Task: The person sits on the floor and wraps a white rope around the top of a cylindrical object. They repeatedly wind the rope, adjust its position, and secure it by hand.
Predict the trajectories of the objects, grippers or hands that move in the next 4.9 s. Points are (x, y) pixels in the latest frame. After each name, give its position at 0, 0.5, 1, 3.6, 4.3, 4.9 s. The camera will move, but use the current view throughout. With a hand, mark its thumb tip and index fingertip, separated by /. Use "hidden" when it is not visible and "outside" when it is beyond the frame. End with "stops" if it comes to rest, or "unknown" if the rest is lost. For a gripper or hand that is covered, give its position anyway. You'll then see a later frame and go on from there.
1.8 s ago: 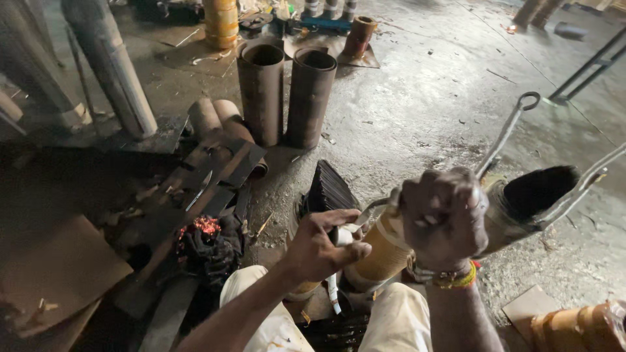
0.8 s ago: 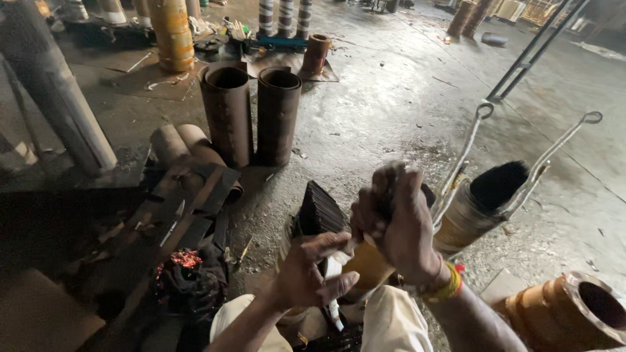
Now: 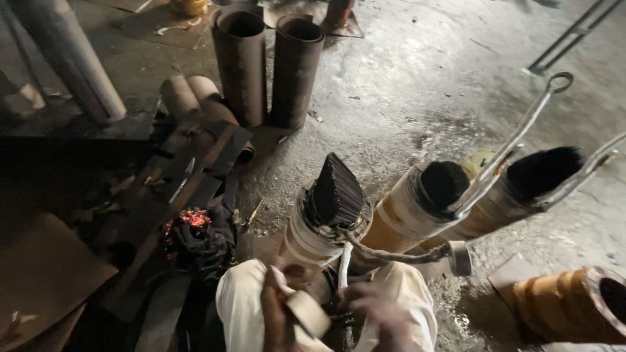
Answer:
roll of white cloth tape: (307, 314) (347, 305) (354, 290) (403, 259) (387, 253) (374, 245)
thick wrapped coil lead with looped end: (406, 257) (406, 257) (406, 257) hidden hidden (279, 265)
left hand: (293, 283)/(284, 249) (315, 313)/(306, 266) (301, 274)/(304, 265) (300, 246)/(303, 252) (328, 252)/(326, 239) (314, 265)/(309, 253)
right hand: (360, 323)/(357, 289) (333, 323)/(339, 306) (341, 307)/(358, 290) (408, 268)/(408, 243) (385, 262)/(384, 236) (372, 252)/(370, 238)

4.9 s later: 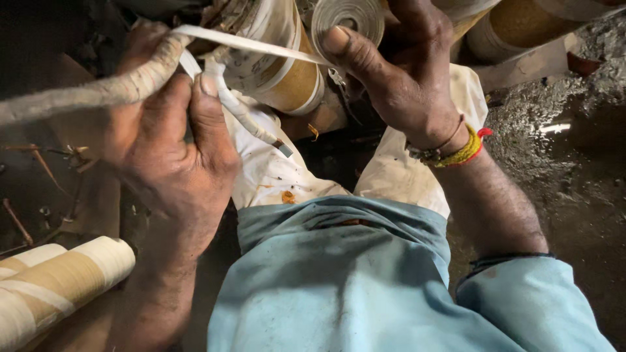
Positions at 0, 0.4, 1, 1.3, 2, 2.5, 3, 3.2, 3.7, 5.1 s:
roll of white cloth tape: (347, 24) (345, 19) (345, 9) (351, 1) outside outside (378, 66) (352, 137) hidden hidden
thick wrapped coil lead with looped end: (103, 93) (96, 93) (96, 93) (90, 97) (78, 93) (76, 78) (80, 73) (79, 75) (68, 112) (93, 143)
left hand: (201, 82)/(190, 61) (220, 86)/(206, 74) (157, 69)/(121, 33) (166, 52)/(153, 8) (190, 24)/outside (146, 14)/outside (114, 14)/outside (120, 13)/outside (247, 32)/outside unknown
right hand: (339, 41)/(345, 8) (341, 23)/(343, 8) (335, 16)/(336, 3) (337, 1)/(346, 2) outside (363, 13)/outside (360, 89)/(377, 22) (337, 153)/(350, 90) (168, 160)/(162, 140) unknown

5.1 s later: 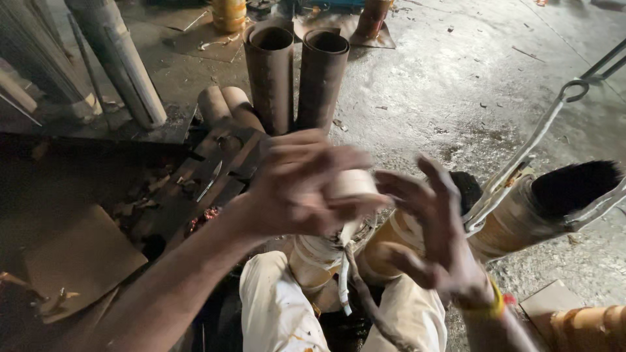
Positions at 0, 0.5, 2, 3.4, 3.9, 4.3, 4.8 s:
roll of white cloth tape: (352, 190) (447, 248) (408, 224) (378, 310) (261, 287) (425, 272) (311, 308)
left hand: (377, 216)/(369, 180) (352, 270)/(358, 231) (418, 256)/(377, 223) (353, 292)/(338, 278) (306, 293)/(278, 266) (381, 273)/(353, 241) (333, 314)/(321, 289)
right hand: (398, 252)/(421, 188) (440, 257)/(442, 225) (401, 259)/(411, 192) (371, 310)/(382, 268) (391, 286)/(381, 243) (412, 292)/(421, 243) (344, 320)/(340, 290)

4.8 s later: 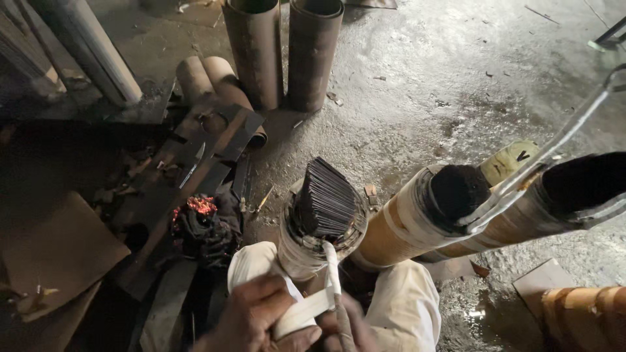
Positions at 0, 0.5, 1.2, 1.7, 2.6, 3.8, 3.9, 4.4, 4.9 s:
roll of white cloth tape: (291, 323) (398, 276) (221, 290) outside (409, 314) (249, 340) (310, 343) outside outside
left hand: (315, 331)/(304, 300) (403, 315)/(374, 250) (268, 305)/(246, 283) (323, 331)/(311, 293) (386, 319)/(354, 263) outside/(255, 337) outside/(295, 328) outside/(337, 317) outside
right hand: (332, 320)/(329, 286) (386, 322)/(394, 289) (373, 329)/(346, 275) outside/(351, 328) (389, 339)/(416, 283) outside/(381, 304) outside/(371, 302) outside/(345, 339) outside/(354, 321)

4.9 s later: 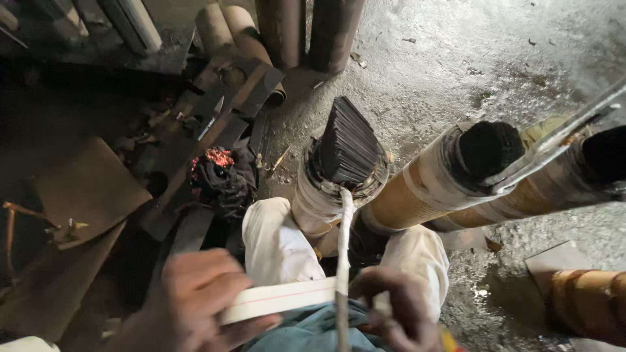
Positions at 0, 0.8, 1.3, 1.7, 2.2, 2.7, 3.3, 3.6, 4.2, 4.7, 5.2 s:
roll of white cloth tape: (245, 306) (233, 324) (224, 337) (450, 339) (334, 331) outside (408, 348) outside outside outside outside
left hand: (293, 322)/(262, 295) (348, 325)/(345, 281) (276, 346)/(236, 314) (339, 294)/(344, 275) (353, 330)/(347, 303) (319, 348)/(302, 321) outside/(355, 300) outside/(327, 288) outside/(278, 342) (353, 331)/(336, 294) (346, 350)/(324, 298)
right hand: (366, 316)/(369, 272) (336, 339)/(345, 304) (390, 328)/(392, 272) (437, 335)/(412, 308) (338, 332)/(337, 307) outside/(403, 281) outside/(391, 345) outside/(315, 340) outside/(387, 307) outside/(418, 327) outside/(303, 331)

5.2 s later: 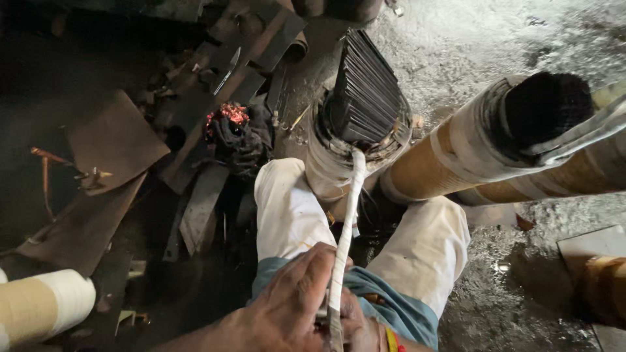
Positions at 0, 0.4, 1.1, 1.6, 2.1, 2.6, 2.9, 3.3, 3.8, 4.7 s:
roll of white cloth tape: (323, 315) (255, 318) (452, 333) (315, 320) outside (444, 322) (361, 323) (306, 313) outside (352, 329)
left hand: (344, 316)/(324, 263) (293, 333)/(268, 302) (355, 318)/(351, 267) (345, 327)/(332, 272) outside/(201, 323) (335, 280)/(329, 247) (347, 319)/(342, 279) (334, 331)/(315, 270) outside (351, 343)/(343, 288)
right hand: (315, 332)/(307, 291) (345, 320)/(339, 282) (438, 335)/(427, 319) (321, 338)/(309, 313) (381, 325)/(391, 274) (441, 317)/(433, 294) (354, 345)/(347, 320) (302, 324)/(293, 297) (376, 336)/(396, 277) (339, 333)/(330, 317)

